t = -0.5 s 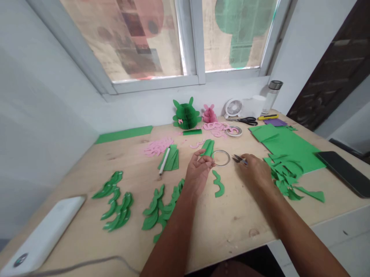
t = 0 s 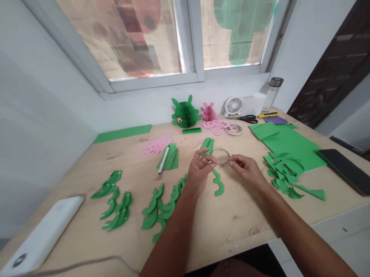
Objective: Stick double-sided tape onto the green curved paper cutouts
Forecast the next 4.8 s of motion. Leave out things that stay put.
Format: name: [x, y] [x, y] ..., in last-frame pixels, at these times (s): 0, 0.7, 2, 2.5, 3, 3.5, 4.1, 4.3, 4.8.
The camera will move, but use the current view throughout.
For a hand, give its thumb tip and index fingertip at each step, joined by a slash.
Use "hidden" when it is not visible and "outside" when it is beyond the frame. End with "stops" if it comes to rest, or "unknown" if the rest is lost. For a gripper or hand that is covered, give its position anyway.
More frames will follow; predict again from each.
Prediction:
left hand: [217, 165]/[208, 151] [223, 170]/[219, 155] [222, 168]/[218, 156] [222, 169]/[218, 157] [221, 168]/[217, 156] [221, 168]/[218, 156] [220, 168]/[217, 156] [218, 167]/[215, 156] [218, 175]/[216, 162]
right hand: [230, 163]/[228, 163] [223, 167]/[222, 170] [223, 167]/[224, 170] [222, 168]/[220, 171] [222, 168]/[221, 170] stops

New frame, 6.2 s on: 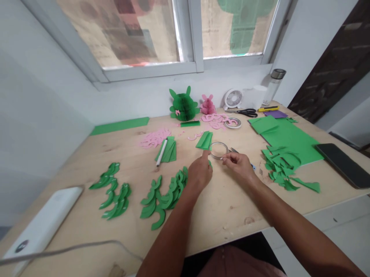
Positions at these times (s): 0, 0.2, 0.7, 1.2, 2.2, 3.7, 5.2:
green curved paper cutout: [210, 164] [212, 161] [218, 163] [215, 163] [210, 171] [211, 169] [208, 171]
left hand: [207, 167]/[211, 154] [206, 164]/[209, 151] [214, 163]/[213, 150] [221, 163]/[216, 153] [222, 164]/[218, 150] [220, 163]/[215, 151] [217, 164]/[214, 151]

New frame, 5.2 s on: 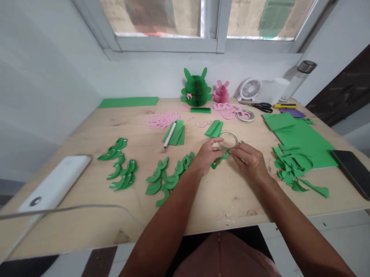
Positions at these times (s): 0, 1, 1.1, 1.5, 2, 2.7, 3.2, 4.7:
green curved paper cutout: [220, 159] [220, 159] [220, 159] [221, 157] [225, 158] [227, 157] [233, 151] [231, 153]
left hand: [227, 155]/[225, 141] [227, 154]/[225, 141] [227, 155]/[225, 141] [228, 153]/[224, 139] [233, 154]/[225, 138] [231, 148]/[227, 137] [234, 158]/[231, 141] [228, 154]/[229, 138]
right hand: [233, 154]/[227, 155] [232, 156]/[226, 155] [233, 156]/[226, 154] [237, 151]/[232, 149] [231, 151]/[232, 153] [233, 151]/[236, 154] [237, 149]/[239, 151] [242, 144]/[240, 143]

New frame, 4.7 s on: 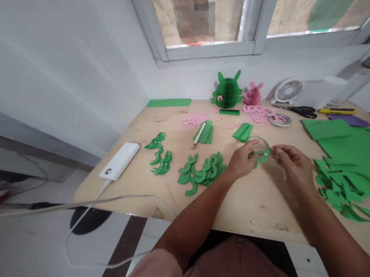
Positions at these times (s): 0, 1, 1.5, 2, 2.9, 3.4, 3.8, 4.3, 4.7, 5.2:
green curved paper cutout: [261, 158] [262, 161] [261, 162] [263, 164] [265, 164] [265, 164] [265, 165] [256, 155] [259, 159] [262, 158]
left hand: [257, 158]/[260, 142] [263, 159]/[265, 145] [264, 159]/[265, 145] [273, 161]/[274, 149] [273, 163]/[276, 150] [274, 163]/[275, 149] [274, 163]/[273, 147] [260, 151]/[254, 138] [260, 157]/[259, 141] [261, 159]/[262, 160]
right hand: [275, 150]/[273, 149] [272, 152]/[270, 151] [273, 151]/[270, 151] [276, 150]/[270, 151] [274, 152]/[271, 154] [273, 153]/[273, 154] [273, 154]/[272, 154] [271, 152]/[271, 154] [264, 157]/[265, 157] [270, 153]/[270, 154]

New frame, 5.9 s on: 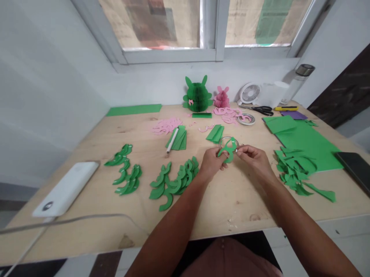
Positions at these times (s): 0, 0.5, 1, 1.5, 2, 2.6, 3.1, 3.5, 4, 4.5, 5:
left hand: [229, 154]/[228, 157] [228, 155]/[230, 155] [231, 157]/[232, 158] [227, 161]/[231, 152] [228, 161]/[231, 152] [227, 163]/[231, 153] [227, 162]/[232, 152] [226, 163]/[233, 152] [228, 164]/[233, 152] stops
right hand: [236, 153]/[238, 155] [231, 160]/[233, 162] [231, 160]/[233, 162] [231, 161]/[232, 163] [231, 161]/[231, 163] stops

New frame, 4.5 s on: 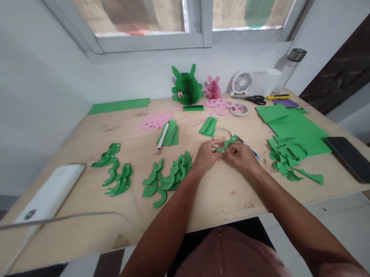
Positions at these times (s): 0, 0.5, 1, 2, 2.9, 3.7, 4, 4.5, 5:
left hand: [222, 156]/[226, 144] [223, 156]/[226, 143] [220, 156]/[223, 140] [225, 151]/[221, 137] [226, 152]/[222, 137] [223, 151]/[225, 138] [226, 144]/[224, 148] [225, 148]/[223, 151] [226, 153]/[225, 154]
right hand: [227, 154]/[226, 156] [227, 154]/[226, 157] [226, 152]/[226, 156] [226, 147]/[227, 148] [223, 149]/[225, 149] [226, 146]/[231, 150] [225, 147]/[231, 152] [230, 142]/[230, 144] [231, 139]/[230, 147]

